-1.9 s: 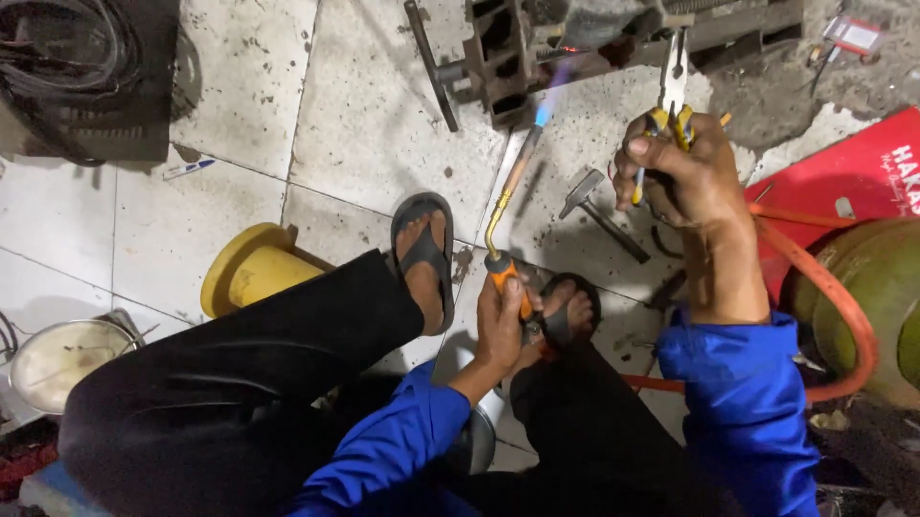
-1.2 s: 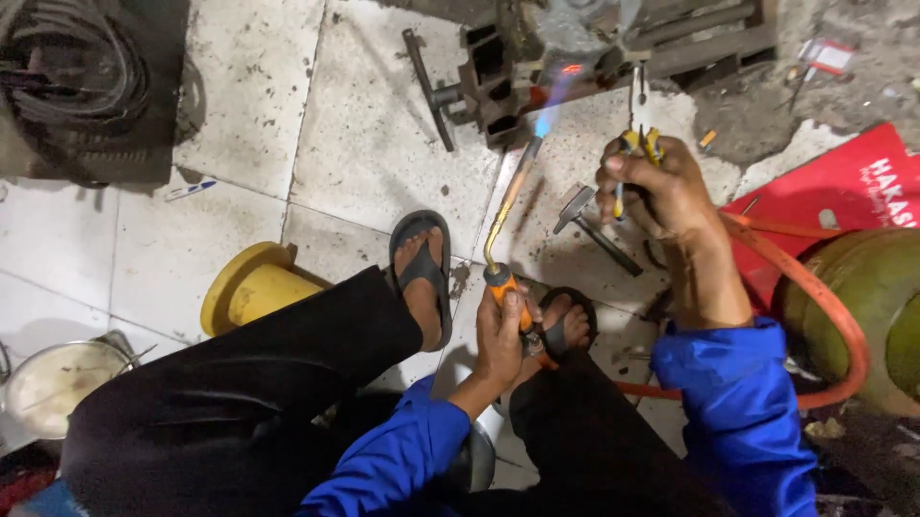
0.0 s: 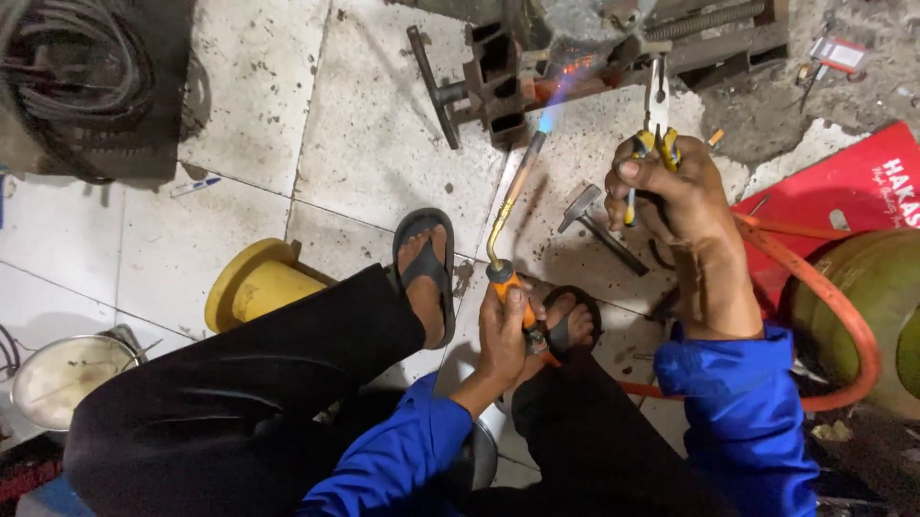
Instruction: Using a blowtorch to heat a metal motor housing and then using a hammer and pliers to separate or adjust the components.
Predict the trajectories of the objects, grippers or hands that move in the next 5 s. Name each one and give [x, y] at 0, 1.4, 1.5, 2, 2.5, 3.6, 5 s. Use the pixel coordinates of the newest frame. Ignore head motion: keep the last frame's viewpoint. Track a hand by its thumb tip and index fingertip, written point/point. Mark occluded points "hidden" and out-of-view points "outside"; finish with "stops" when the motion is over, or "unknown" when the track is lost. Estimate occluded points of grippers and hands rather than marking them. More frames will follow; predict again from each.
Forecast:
blowtorch with orange handle: [496, 233] [496, 232] [496, 229] [495, 229] [502, 226] [502, 224] [536, 214]
yellow-handled pliers: [655, 132] [644, 127] [650, 126] [653, 130] [650, 129] [624, 281] [670, 253]
left hand: [514, 287]/[529, 290] [516, 285]/[532, 288] [517, 285]/[533, 287] [515, 285]/[531, 287] [518, 281]/[534, 283] [521, 285]/[537, 288] [546, 276]/[551, 274]
right hand: [622, 155]/[620, 167] [616, 154]/[613, 165] [616, 155]/[614, 165] [618, 160]/[614, 172] [626, 151]/[616, 156] [596, 297]/[611, 315] [645, 269]/[659, 272]

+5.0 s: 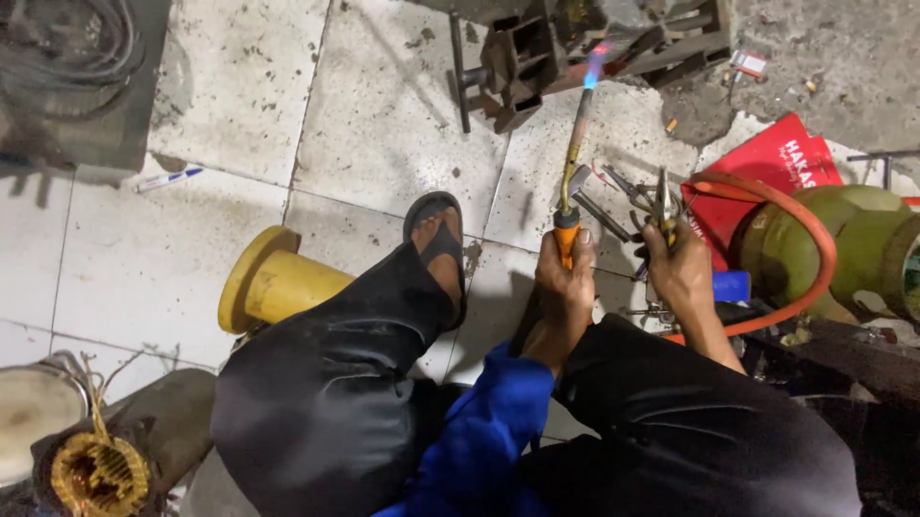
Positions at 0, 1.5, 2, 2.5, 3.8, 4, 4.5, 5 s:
blowtorch with orange handle: [566, 181] [568, 181] [569, 181] [560, 187] [479, 193] [461, 191] [481, 192] [465, 196]
yellow-handled pliers: [663, 217] [653, 107] [663, 101] [664, 105] [723, 106] [726, 106] [686, 99] [677, 105]
gray metal motor housing: [611, 19] [611, 19] [611, 19] [611, 19] outside outside [623, 9] [614, 21]
left hand: [584, 233]/[576, 238] [585, 242]/[586, 241] [583, 242]/[587, 242] [577, 241]/[579, 247] [504, 242]/[508, 239] [491, 241]/[497, 240] [507, 245]/[512, 245] [495, 248]/[503, 239]
right hand: [645, 232]/[651, 236] [664, 105]/[633, 117] [640, 110]/[667, 115] [639, 134]/[685, 105] [712, 149]/[704, 125] [710, 152]/[704, 127] [667, 142]/[678, 120] [658, 137]/[676, 116]

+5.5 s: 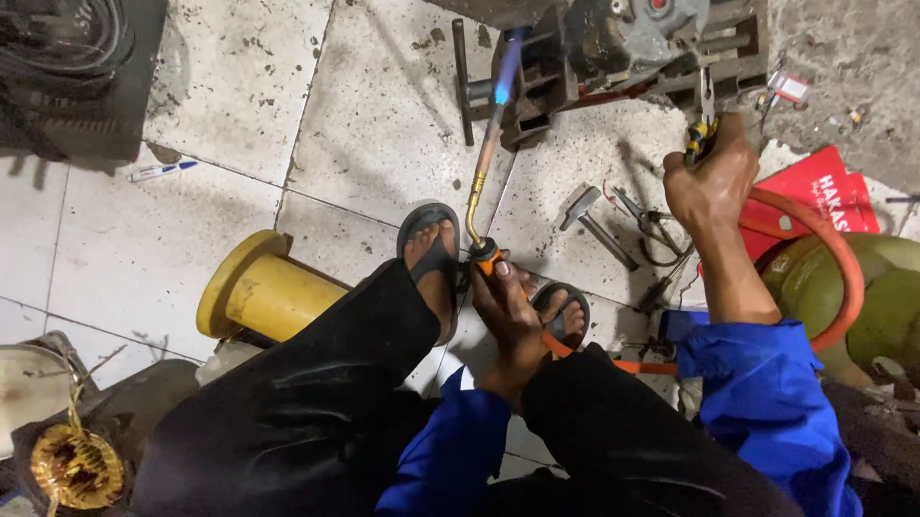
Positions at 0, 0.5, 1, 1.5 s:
right hand: [687, 160]/[704, 122] [678, 160]/[691, 124] [676, 156]/[698, 114] [672, 160]/[686, 125]

